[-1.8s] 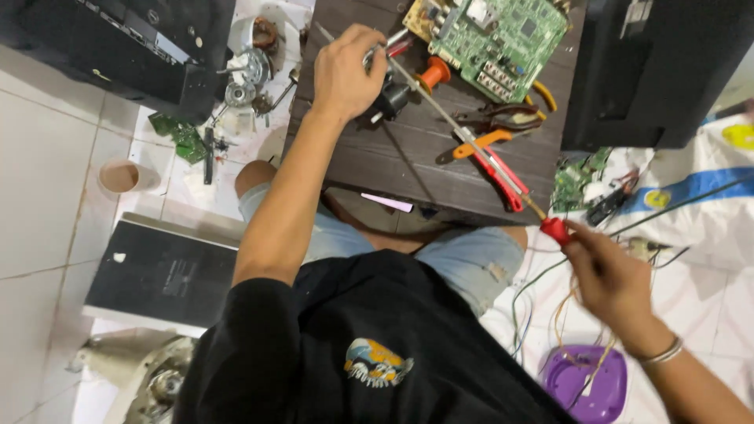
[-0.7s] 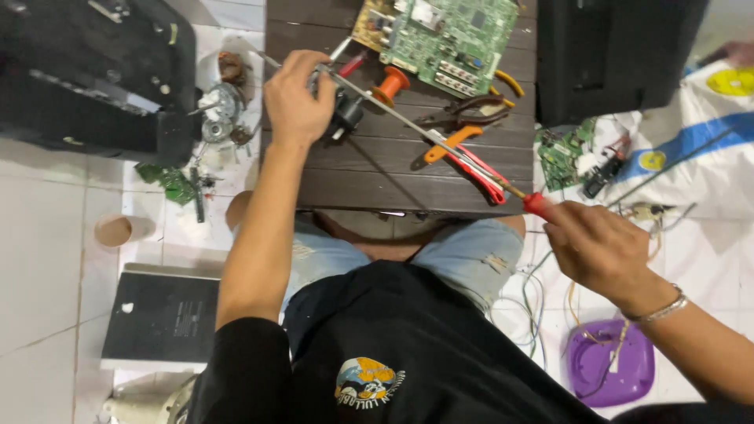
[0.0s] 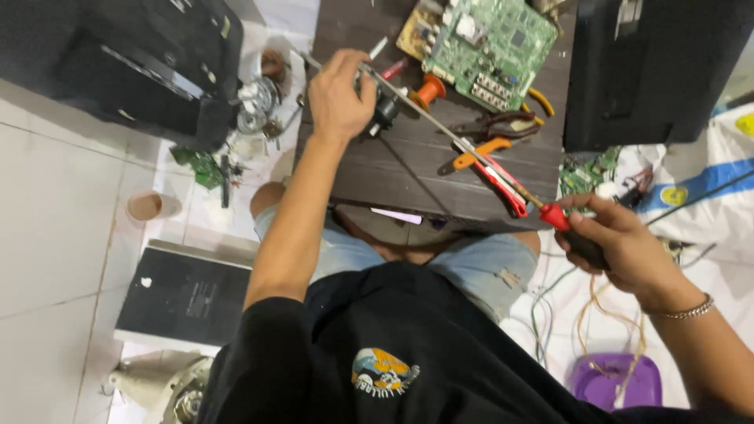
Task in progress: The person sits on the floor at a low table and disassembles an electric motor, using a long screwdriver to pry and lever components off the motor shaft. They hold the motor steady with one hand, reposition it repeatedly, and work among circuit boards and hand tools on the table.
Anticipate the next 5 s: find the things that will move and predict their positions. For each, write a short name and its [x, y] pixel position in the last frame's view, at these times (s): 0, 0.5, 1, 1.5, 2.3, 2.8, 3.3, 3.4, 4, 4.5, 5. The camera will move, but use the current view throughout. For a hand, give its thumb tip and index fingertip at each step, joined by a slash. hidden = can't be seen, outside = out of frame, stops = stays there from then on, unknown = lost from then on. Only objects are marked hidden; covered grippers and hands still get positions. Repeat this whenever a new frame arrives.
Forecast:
long screwdriver with red and black handle: [485, 165] [569, 142] [547, 136] [539, 126] [542, 122] [534, 126] stops
small metal screw: hidden hidden hidden hidden hidden hidden hidden [397, 177] [382, 183] hidden hidden
left hand: [363, 77]/[365, 59] [375, 80]/[356, 48] [316, 101]/[316, 91] [327, 114]/[324, 109] [377, 2]/outside [387, 16]/[396, 8] [400, 184]/[405, 175] [394, 188]/[399, 178] [378, 186]/[377, 184] [364, 130]/[362, 135] [360, 102]/[358, 121]
right hand: [574, 215]/[556, 205] [576, 225]/[575, 209] [545, 201]/[558, 183] [528, 180]/[544, 161] [554, 181]/[552, 166] [568, 183]/[573, 169] [413, 170]/[400, 189] [405, 172]/[396, 192] [386, 188]/[385, 180] [374, 129]/[373, 138] [374, 106]/[368, 119]

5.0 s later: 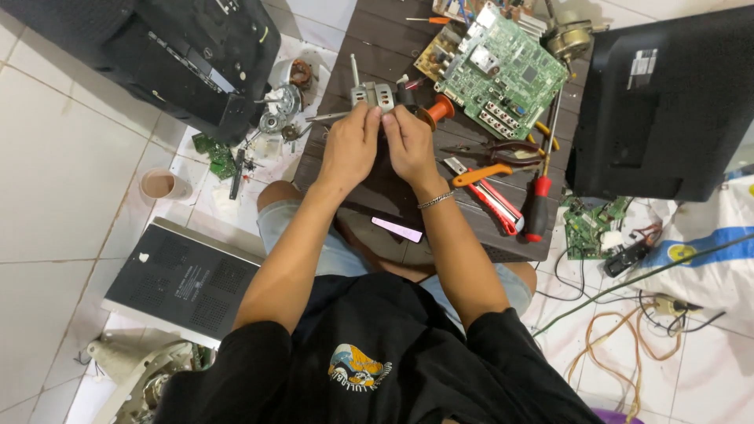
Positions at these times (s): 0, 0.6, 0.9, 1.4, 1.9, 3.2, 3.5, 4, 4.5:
left hand: [375, 110]/[372, 128] [374, 107]/[370, 133] [377, 109]/[370, 123] [376, 108]/[373, 124] [377, 109]/[371, 124] [375, 109]/[368, 127] [376, 108]/[369, 124] [350, 123]/[351, 116] [356, 125]/[352, 118]
right hand: [388, 116]/[382, 128] [385, 123]/[378, 119] [389, 121]/[384, 121] [388, 121]/[385, 118] [389, 123]/[384, 118] [385, 130]/[382, 119] [387, 125]/[384, 117] stops

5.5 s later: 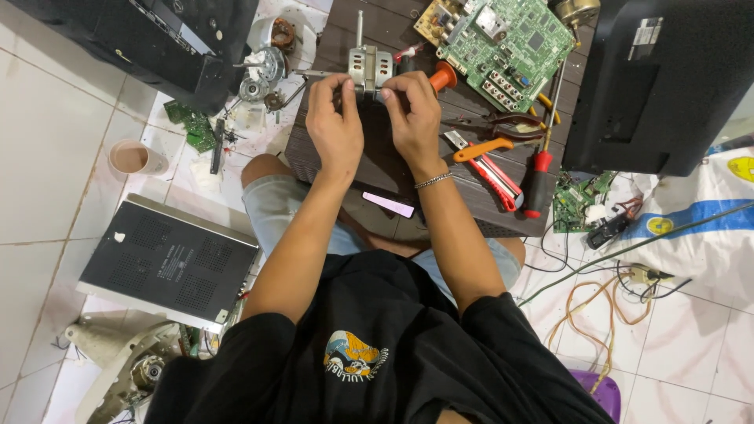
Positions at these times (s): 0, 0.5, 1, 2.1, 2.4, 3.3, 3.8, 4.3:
left hand: [351, 86]/[348, 81] [351, 87]/[349, 82] [356, 91]/[352, 84] [359, 98]/[354, 87] [349, 94]/[345, 85] [364, 97]/[356, 83] [363, 91]/[357, 80] [353, 87]/[348, 75]
right hand: [384, 92]/[386, 89] [379, 96]/[380, 91] [379, 96]/[378, 87] [376, 97]/[380, 93] [375, 98]/[377, 89] [375, 95]/[379, 87] [377, 98]/[382, 88] [528, 182]/[555, 157]

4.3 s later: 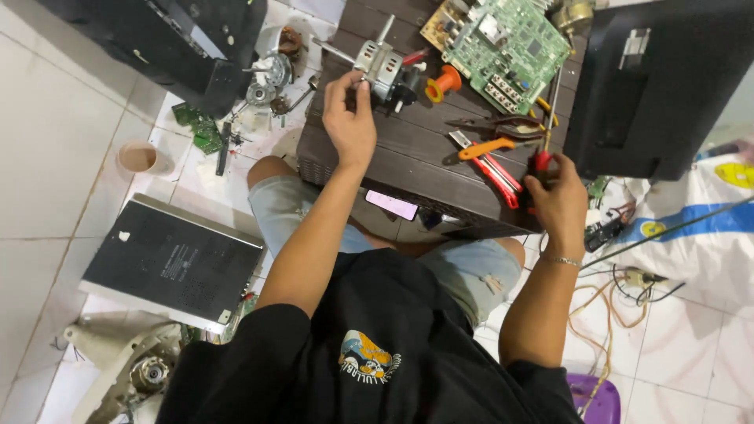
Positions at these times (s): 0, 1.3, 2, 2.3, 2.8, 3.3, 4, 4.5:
long screwdriver with red and black handle: [548, 135] [482, 172] [479, 166] [476, 164] [477, 165] [477, 165] [512, 152] [513, 141]
silver electric motor with shaft: [383, 71] [390, 63] stops
right hand: [533, 179]/[558, 154] [513, 209]/[505, 185] [509, 203]/[501, 179] [507, 203]/[498, 179] [510, 204]/[501, 180] [507, 201]/[499, 179] [535, 172]/[538, 161] [531, 155]/[536, 153]

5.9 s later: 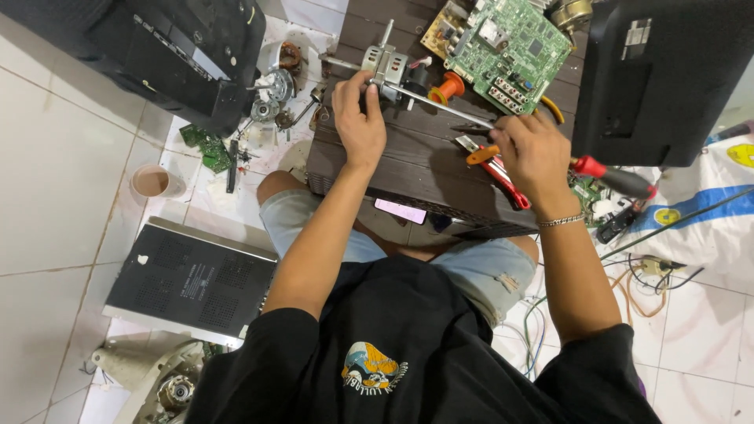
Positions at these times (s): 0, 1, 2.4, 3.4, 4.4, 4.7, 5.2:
long screwdriver with red and black handle: [518, 137] [525, 143] [493, 192] [511, 169] [542, 149] [547, 146] [546, 136]
silver electric motor with shaft: [388, 72] [385, 70] [369, 74] [379, 75] [388, 74] [386, 75] [381, 77]
left hand: [376, 86]/[373, 73] [430, 116]/[416, 88] [364, 41]/[364, 52] stops
right hand: [495, 132]/[503, 128] [497, 117]/[507, 114] [556, 269]/[582, 256] [592, 233]/[622, 216] [692, 175]/[675, 182] [698, 167]/[681, 173] [675, 171]/[680, 153]

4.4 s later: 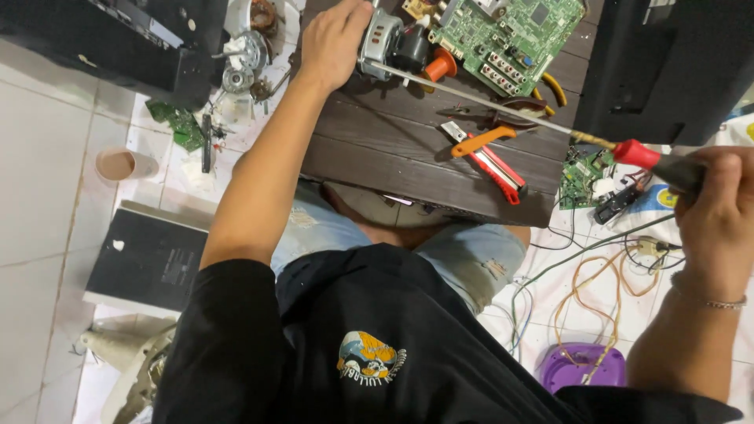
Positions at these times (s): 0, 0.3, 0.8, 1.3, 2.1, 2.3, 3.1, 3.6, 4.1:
long screwdriver with red and black handle: [554, 127] [558, 124] [558, 114] [542, 128] [558, 126] [518, 154] [509, 189] [520, 199] [501, 176]
silver electric motor with shaft: [384, 45] [382, 46] [377, 48] [376, 50] [380, 48] [379, 52] [357, 39] [357, 26] [345, 30]
left hand: [363, 16]/[367, 20] [364, 14]/[365, 25] [359, 11]/[361, 22] [356, 12]/[359, 25] [354, 15]/[362, 11] [351, 22]/[358, 18] [371, 48]/outside [389, 25]/outside outside/[327, 17]
right hand: [720, 156]/[699, 163] [726, 146]/[707, 153] [701, 151]/[708, 132] [666, 160]/[670, 158] [644, 154]/[658, 136] [608, 185]/[602, 216] [520, 275]/[503, 267] [524, 287]/[511, 276] [499, 283]/[496, 263]

